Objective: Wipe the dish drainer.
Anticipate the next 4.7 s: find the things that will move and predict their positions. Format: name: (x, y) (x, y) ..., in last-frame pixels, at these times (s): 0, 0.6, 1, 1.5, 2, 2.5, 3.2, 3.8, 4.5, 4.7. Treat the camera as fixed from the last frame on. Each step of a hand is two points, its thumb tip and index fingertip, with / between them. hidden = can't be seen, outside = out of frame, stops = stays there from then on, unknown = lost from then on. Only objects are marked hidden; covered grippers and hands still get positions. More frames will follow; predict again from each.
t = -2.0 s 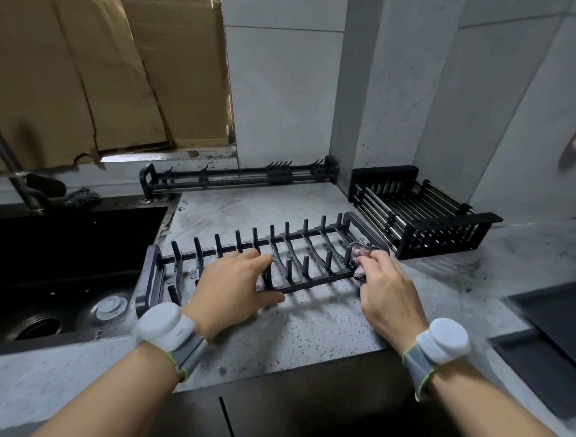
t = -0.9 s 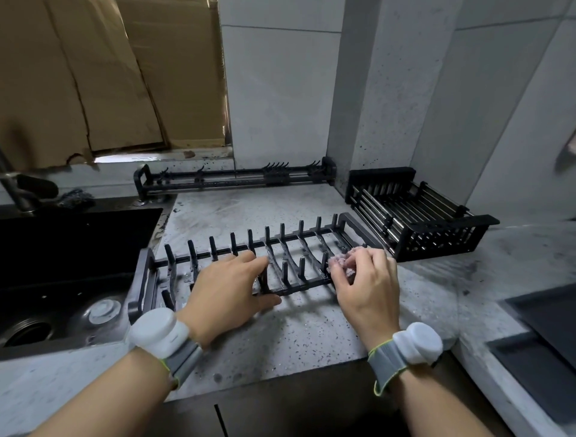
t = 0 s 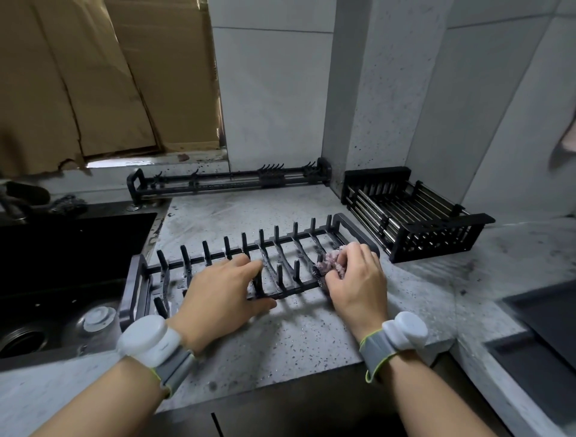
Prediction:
black pronged dish drainer rack: (252, 273) (251, 272) (252, 272) (251, 270) (251, 270) (250, 271) (258, 267) (276, 264) (270, 262) (270, 262)
pink and grey cleaning cloth: (333, 265) (322, 276) (316, 266) (308, 291) (313, 286) (292, 287) (332, 283) (305, 281) (290, 278) (293, 282)
left hand: (279, 302)/(259, 277) (280, 300)/(259, 275) (279, 301)/(258, 276) (280, 298)/(256, 277) (280, 299)/(256, 276) (275, 298)/(256, 275) (285, 292)/(262, 272) (291, 291)/(280, 263) (245, 309)/(240, 296) (242, 311)/(240, 294)
right hand: (337, 268)/(340, 266) (335, 279)/(327, 267) (324, 275)/(322, 264) (320, 295)/(309, 296) (326, 285)/(314, 289) (303, 284)/(291, 283) (354, 282)/(337, 279) (322, 281)/(312, 276) (303, 282)/(294, 274) (310, 276)/(295, 271)

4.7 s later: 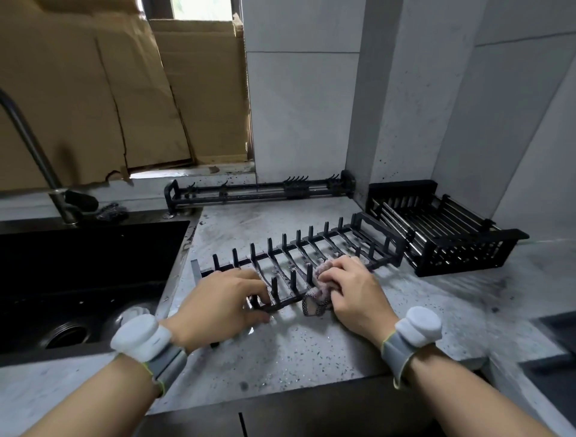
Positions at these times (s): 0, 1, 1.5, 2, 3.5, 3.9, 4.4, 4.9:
pink and grey cleaning cloth: (320, 291) (312, 292) (301, 298) (291, 306) (328, 292) (320, 291) (340, 284) (326, 298)
left hand: (272, 316)/(269, 299) (268, 313)/(266, 284) (271, 312)/(268, 284) (269, 313)/(265, 283) stops
right hand: (336, 286)/(322, 280) (328, 292)/(313, 290) (316, 293)/(302, 293) (307, 302)/(292, 301) (344, 287)/(329, 272) (337, 285)/(331, 273) (361, 277)/(349, 267) (340, 289)/(324, 274)

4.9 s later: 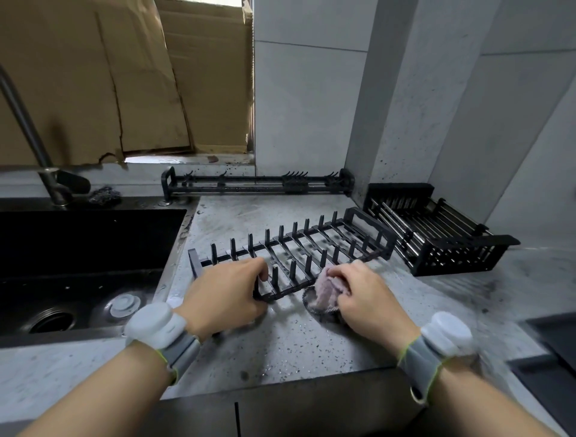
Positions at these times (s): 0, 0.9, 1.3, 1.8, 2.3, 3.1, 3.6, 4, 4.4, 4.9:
pink and grey cleaning cloth: (327, 293) (283, 294) (272, 294) (260, 295) (261, 308) (232, 308) (249, 320) (280, 248) (232, 287) (234, 289)
left hand: (266, 301)/(265, 276) (258, 316)/(250, 289) (254, 316)/(247, 292) (255, 310)/(243, 291) (246, 312)/(240, 291) (209, 291)/(229, 261) (199, 292)/(228, 279) (220, 264)/(218, 244) (202, 286)/(195, 252) (200, 290)/(198, 258)
right hand: (341, 285)/(326, 270) (297, 299)/(286, 284) (285, 295)/(276, 282) (273, 293)/(258, 286) (271, 304)/(257, 303) (246, 312)/(232, 289) (266, 319)/(242, 320) (293, 225)/(280, 215) (210, 262)/(203, 264) (225, 270)/(208, 277)

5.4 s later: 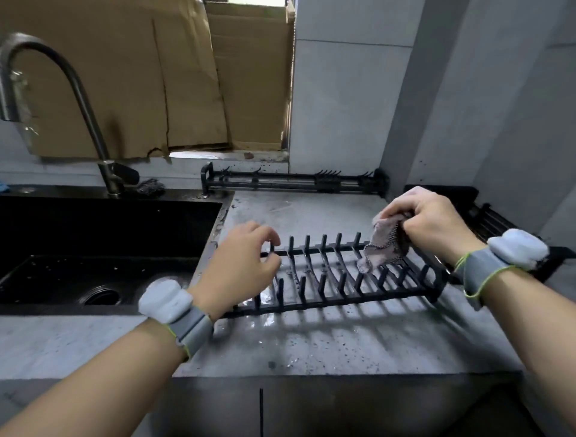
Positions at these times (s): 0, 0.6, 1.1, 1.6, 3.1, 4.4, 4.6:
pink and grey cleaning cloth: (384, 241) (384, 264) (406, 267) (395, 264) (404, 268) (386, 266) (372, 258)
left hand: (274, 250)/(279, 243) (323, 315)/(314, 269) (323, 311)/(310, 268) stops
right hand: (407, 222)/(379, 219) (390, 251)/(396, 257) (419, 247)/(397, 257) (385, 265)/(405, 267) (407, 245)/(399, 253) (390, 257)/(383, 259) (377, 241)/(370, 239)

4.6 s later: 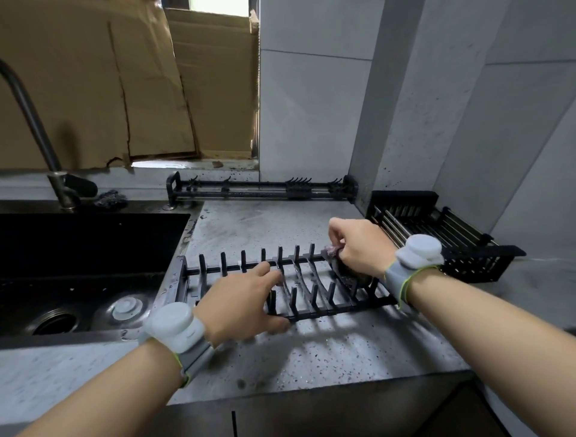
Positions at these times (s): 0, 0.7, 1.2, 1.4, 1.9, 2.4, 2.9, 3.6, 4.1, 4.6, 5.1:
pink and grey cleaning cloth: (340, 265) (332, 272) (355, 284) (352, 287) (337, 275) (333, 290) (337, 293) (328, 257) (301, 278) (302, 280) (314, 292)
left hand: (292, 322)/(281, 280) (291, 320)/(281, 280) (292, 323)/(283, 280) (294, 322)/(284, 278) (296, 329)/(288, 286) (298, 329)/(292, 285) (296, 329)/(290, 287) (298, 324)/(289, 284) (297, 323)/(287, 287) (298, 320)/(286, 288) (298, 320)/(288, 283)
right hand: (344, 248)/(337, 246) (336, 258)/(321, 266) (354, 279)/(342, 281) (351, 284)/(338, 285) (329, 254)/(319, 256) (333, 274)/(317, 283) (322, 283)/(331, 291) (323, 233)/(324, 241) (294, 260)/(307, 281) (297, 259)/(300, 281) (298, 274)/(306, 294)

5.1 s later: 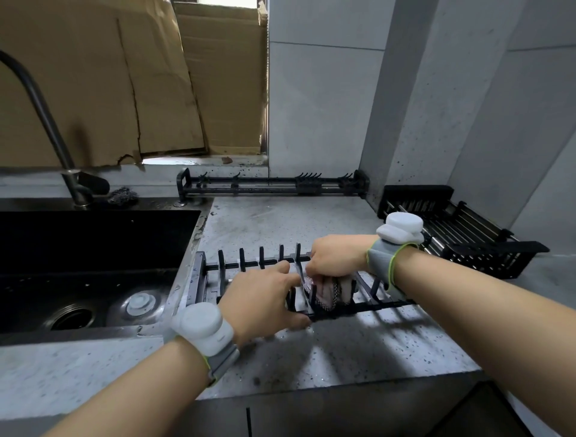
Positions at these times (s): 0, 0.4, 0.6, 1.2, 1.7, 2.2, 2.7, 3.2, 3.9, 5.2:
pink and grey cleaning cloth: (328, 289) (328, 289) (328, 270) (305, 280) (312, 291) (314, 293) (271, 279) (291, 285) (271, 277) (276, 291)
left hand: (312, 318)/(301, 280) (313, 317)/(301, 279) (312, 316)/(298, 280) (279, 322)/(264, 282) (282, 322)/(260, 291) (281, 324)/(260, 298) (277, 321)/(253, 299) (280, 322)/(254, 300) (280, 320)/(252, 301) (253, 322)/(248, 279)
right hand: (311, 271)/(320, 292) (314, 271)/(324, 294) (316, 241)/(322, 259) (294, 258)/(304, 273) (296, 272)/(305, 294) (297, 279)/(306, 293) (270, 264)/(274, 276) (272, 265)/(281, 273) (269, 271)/(277, 282) (259, 264)/(277, 281)

